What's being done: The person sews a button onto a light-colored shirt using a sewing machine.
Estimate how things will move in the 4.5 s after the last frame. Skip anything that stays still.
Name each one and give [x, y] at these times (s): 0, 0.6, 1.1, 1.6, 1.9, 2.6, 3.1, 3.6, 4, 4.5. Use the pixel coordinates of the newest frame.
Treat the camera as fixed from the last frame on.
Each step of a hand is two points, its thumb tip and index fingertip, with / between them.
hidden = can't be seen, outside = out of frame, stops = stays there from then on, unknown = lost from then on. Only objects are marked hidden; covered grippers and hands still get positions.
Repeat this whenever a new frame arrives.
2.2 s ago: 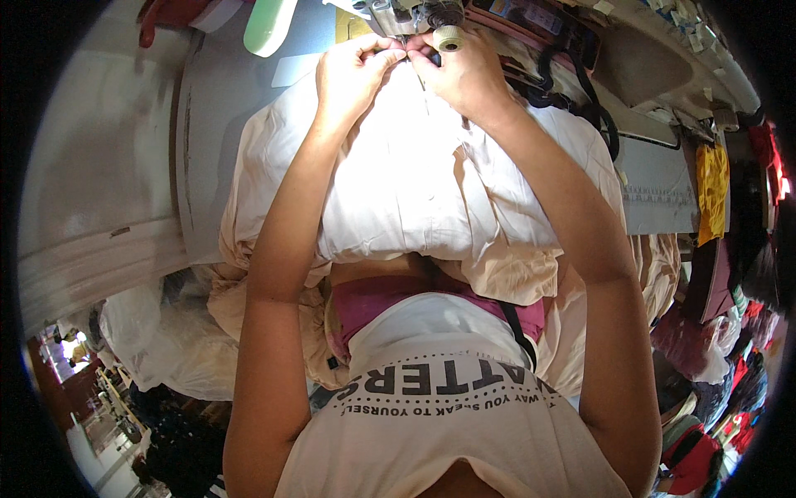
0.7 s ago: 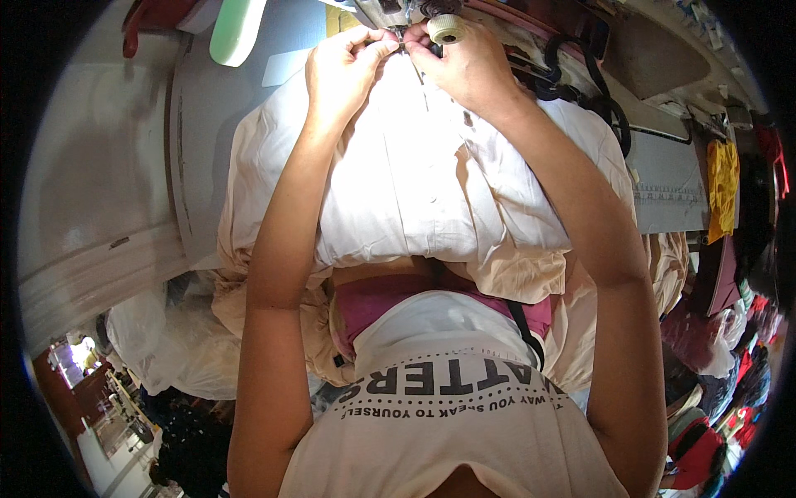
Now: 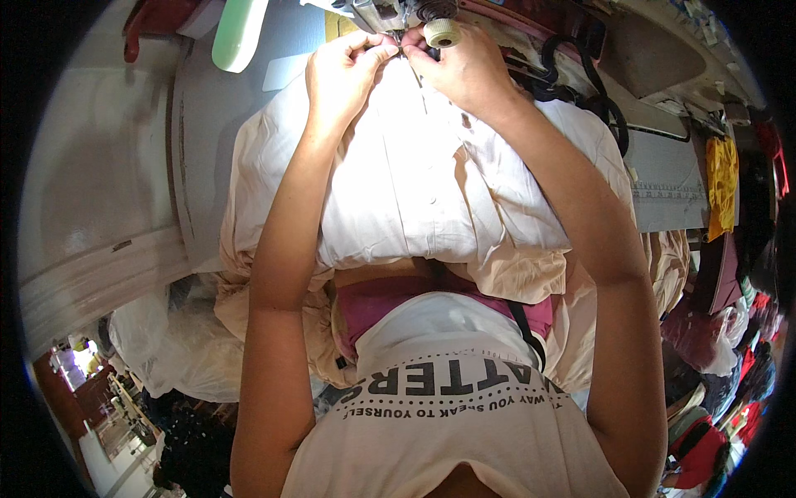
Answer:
left hand: [392, 50]/[387, 48] [390, 50]/[389, 47] [396, 48]/[388, 46] [394, 50]/[385, 46] [395, 51]/[387, 48] [396, 51]/[391, 46] [396, 52]/[392, 47] [399, 51]/[390, 50] [395, 52]/[392, 51] [382, 71]/[383, 71]
right hand: [408, 49]/[414, 41] [405, 47]/[416, 43] [405, 50]/[413, 41] [407, 49]/[413, 42] [406, 49]/[412, 40] [405, 52]/[411, 39] [405, 52]/[411, 37] [408, 53]/[415, 42] [409, 53]/[417, 43] [401, 73]/[394, 57]

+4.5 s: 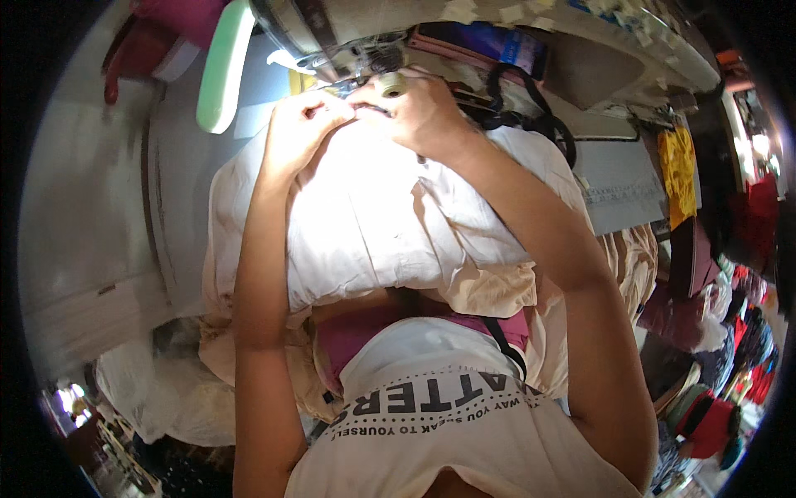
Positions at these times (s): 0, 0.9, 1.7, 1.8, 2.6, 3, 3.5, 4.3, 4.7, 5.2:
left hand: [346, 113]/[347, 113] [355, 111]/[356, 110] [352, 94]/[350, 89] [352, 94]/[349, 89] [345, 93]/[340, 87] [347, 93]/[344, 86] [346, 93]/[342, 87] [353, 94]/[352, 89] [339, 98]/[337, 96] [347, 91]/[339, 86]
right hand: [363, 114]/[356, 99] [366, 110]/[368, 97] [377, 89]/[386, 87] [375, 88]/[383, 86] [373, 86]/[381, 86] [372, 88]/[381, 88] [372, 88]/[379, 88] [366, 90]/[372, 86] [354, 94]/[367, 96] [389, 82]/[402, 77]

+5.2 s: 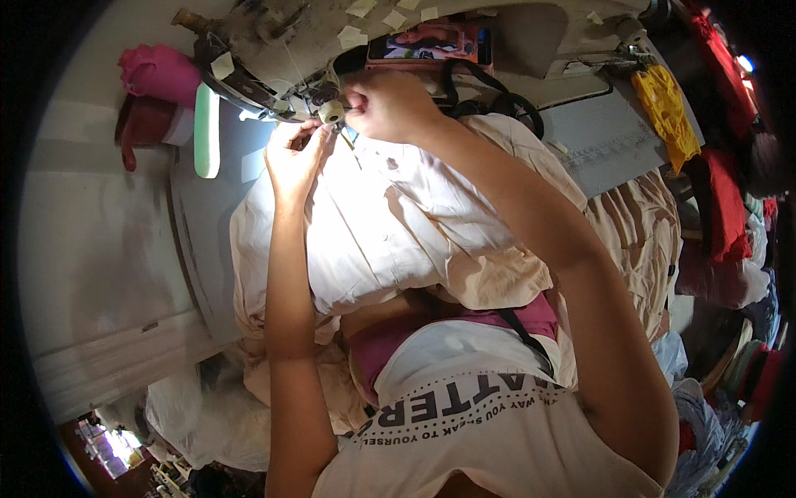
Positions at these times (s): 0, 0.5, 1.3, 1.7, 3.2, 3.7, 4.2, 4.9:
left hand: [325, 128]/[317, 126] [300, 126]/[297, 123] [285, 132]/[287, 137] [284, 132]/[286, 136] [360, 174]/[344, 157] [364, 171]/[343, 138] [341, 145]/[326, 135] [332, 126]/[328, 131]
right hand: [354, 112]/[364, 105] [550, 108]/[553, 100] [625, 28]/[634, 36] [612, 14]/[630, 32] [371, 136]/[376, 115] [382, 163]/[383, 157] [363, 69]/[346, 84] [361, 84]/[372, 95]

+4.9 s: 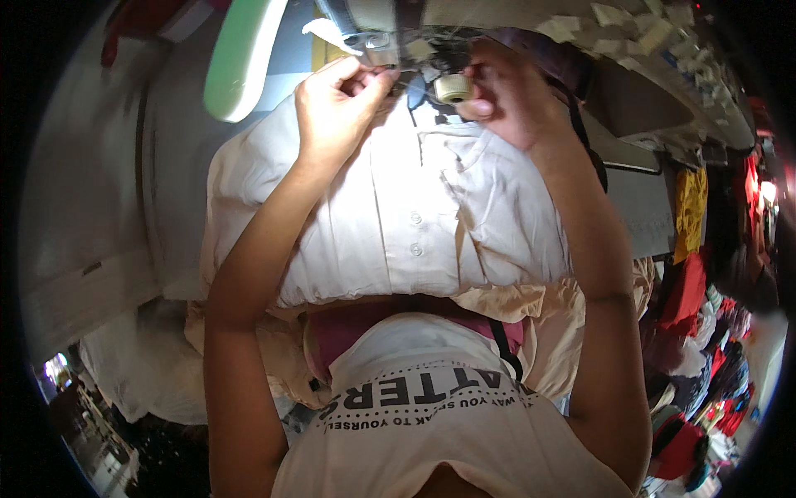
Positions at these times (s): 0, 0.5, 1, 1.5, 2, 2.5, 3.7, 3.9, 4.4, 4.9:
left hand: [392, 78]/[383, 81] [375, 84]/[366, 91] [374, 79]/[357, 80] [385, 100]/[364, 90] [384, 109]/[380, 99] [386, 138]/[395, 120] [385, 139]/[397, 114] [384, 140]/[397, 112] [388, 139]/[402, 108] [401, 134]/[412, 96]
right hand: [465, 52]/[471, 71] [424, 98]/[427, 91] [398, 115]/[399, 111] [426, 69]/[435, 59] [409, 132]/[413, 116] [414, 117]/[413, 107] [411, 102]/[415, 95] [412, 100]/[416, 93] [414, 101]/[417, 92] [463, 109]/[461, 98]

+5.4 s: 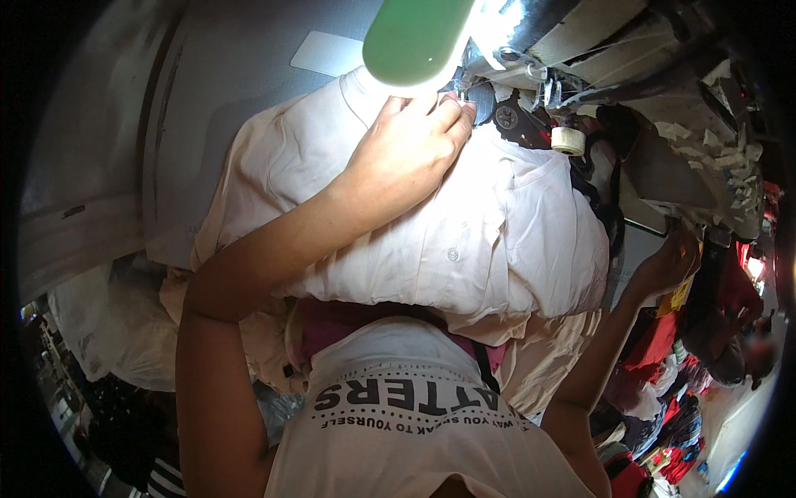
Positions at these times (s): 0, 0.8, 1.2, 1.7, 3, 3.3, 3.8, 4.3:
left hand: [447, 141]/[471, 108] [448, 142]/[471, 109] [448, 144]/[472, 115] [451, 141]/[471, 117] [448, 134]/[424, 123] [430, 213]/[413, 194] [447, 183]/[479, 157] [460, 167]/[482, 135]
right hand: [679, 234]/[687, 228] [668, 229]/[677, 227] [666, 221]/[667, 225] [669, 226]/[690, 226] [750, 218]/[753, 222] [772, 238]/[773, 244] [559, 152]/[580, 134] [534, 166]/[548, 159]

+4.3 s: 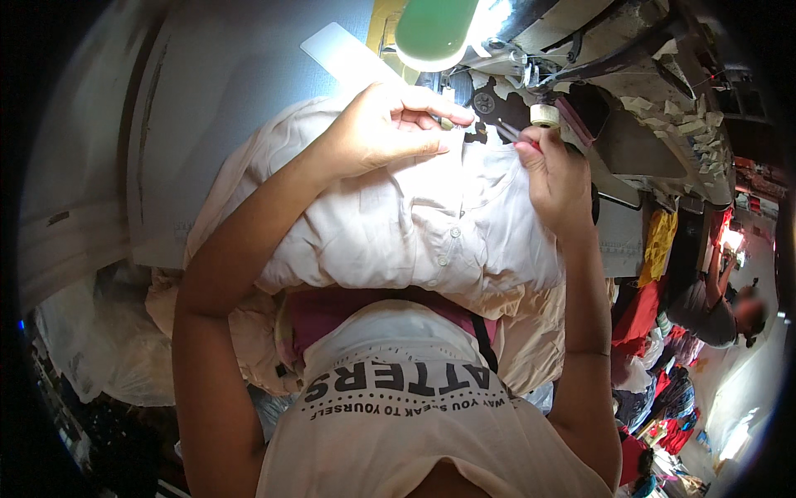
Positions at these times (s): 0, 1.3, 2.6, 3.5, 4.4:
red-handled thread snips: [519, 137] [505, 138] [482, 155] hidden [505, 151]
left hand: [446, 149]/[464, 119] [441, 142]/[458, 100] [447, 152]/[446, 143] [440, 157]/[449, 146] [450, 147]/[448, 139]
right hand: [512, 146]/[524, 139] [474, 144]/[489, 133] [469, 157]/[490, 145] [468, 162]/[484, 147] [484, 153]/[497, 136]

